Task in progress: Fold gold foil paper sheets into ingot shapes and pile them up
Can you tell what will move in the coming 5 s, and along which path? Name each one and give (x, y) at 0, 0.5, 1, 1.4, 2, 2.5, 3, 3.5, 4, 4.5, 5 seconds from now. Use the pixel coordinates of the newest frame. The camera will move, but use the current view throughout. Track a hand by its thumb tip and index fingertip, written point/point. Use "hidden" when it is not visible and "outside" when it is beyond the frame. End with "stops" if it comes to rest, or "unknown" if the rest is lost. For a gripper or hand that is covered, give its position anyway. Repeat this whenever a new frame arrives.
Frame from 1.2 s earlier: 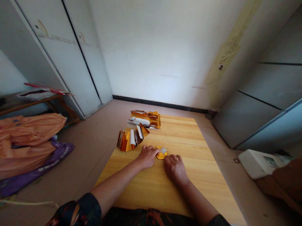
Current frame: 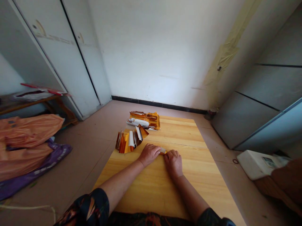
left hand: (159, 152)/(160, 151) (159, 149)/(161, 146) (160, 149)/(161, 146) (158, 152)/(159, 152) (160, 157)/(158, 160) (158, 156)/(160, 158) (157, 152)/(159, 152) (157, 151)/(159, 150) (158, 152)/(160, 153) stops
right hand: (166, 154)/(166, 156) (169, 152)/(168, 155) (169, 153)/(169, 154) (169, 154)/(169, 157) (168, 156)/(168, 159) (167, 156)/(167, 158) (168, 152)/(168, 156) (167, 151)/(167, 149) (168, 152)/(168, 154) stops

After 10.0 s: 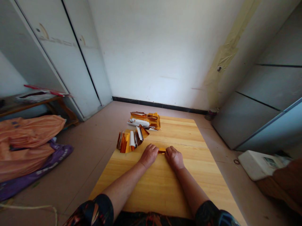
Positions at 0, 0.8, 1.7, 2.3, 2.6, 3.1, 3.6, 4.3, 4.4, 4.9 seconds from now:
left hand: (157, 150)/(157, 153) (158, 146)/(157, 142) (161, 150)/(161, 155) (161, 149)/(160, 152) (158, 146)/(158, 151) (159, 149)/(160, 153) (160, 147)/(160, 151) stops

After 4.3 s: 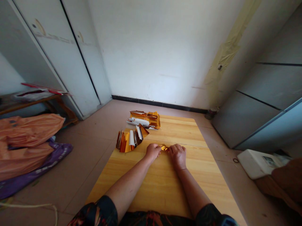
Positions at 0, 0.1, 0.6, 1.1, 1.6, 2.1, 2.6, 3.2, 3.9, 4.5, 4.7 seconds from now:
folded gold foil paper: (164, 148) (164, 148) (164, 148) (165, 148) (166, 146) (167, 146) (173, 137) (184, 129) (185, 126) (186, 125) (187, 123)
right hand: (171, 147)/(170, 150) (171, 147)/(170, 150) (171, 147)/(169, 150) (171, 148)/(170, 147) (174, 148)/(173, 150) (174, 148)/(173, 149) (180, 139)/(179, 143) (189, 132)/(189, 135) (185, 131)/(185, 130) (185, 128)/(185, 129) (186, 127)/(187, 127)

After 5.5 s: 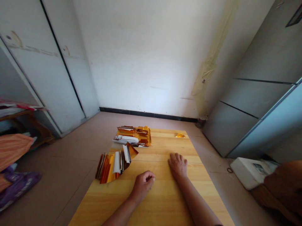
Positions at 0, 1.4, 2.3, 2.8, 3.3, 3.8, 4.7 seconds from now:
folded gold foil paper: (180, 136) (164, 153) (158, 161) (156, 163) (154, 163) (154, 166) (153, 162)
left hand: (154, 178)/(154, 181) (147, 180)/(154, 176) (154, 162)/(159, 154) (150, 162)/(153, 153) (150, 163)/(151, 152) (149, 166)/(152, 153) (151, 164)/(150, 150)
right hand: (170, 159)/(171, 155) (166, 158)/(163, 152) (162, 162)/(162, 165) (160, 159)/(159, 163) (156, 162)/(156, 164) (156, 161)/(157, 165) (158, 159)/(158, 162)

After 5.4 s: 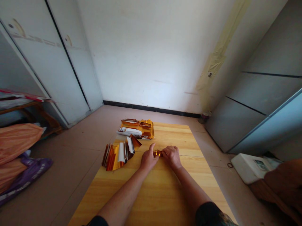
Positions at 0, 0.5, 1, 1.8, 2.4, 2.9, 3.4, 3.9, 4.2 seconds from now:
folded gold foil paper: (158, 153) (161, 152) (164, 153) (179, 141) (184, 132) (184, 131) (184, 130) stops
left hand: (157, 156)/(154, 144) (156, 158)/(155, 146) (155, 157)/(156, 152) (154, 157)/(156, 157) stops
right hand: (163, 150)/(163, 154) (166, 152)/(165, 153) (172, 151)/(171, 151) (186, 142)/(185, 143) (189, 133)/(189, 133) (184, 134)/(184, 132) (181, 133)/(181, 133) stops

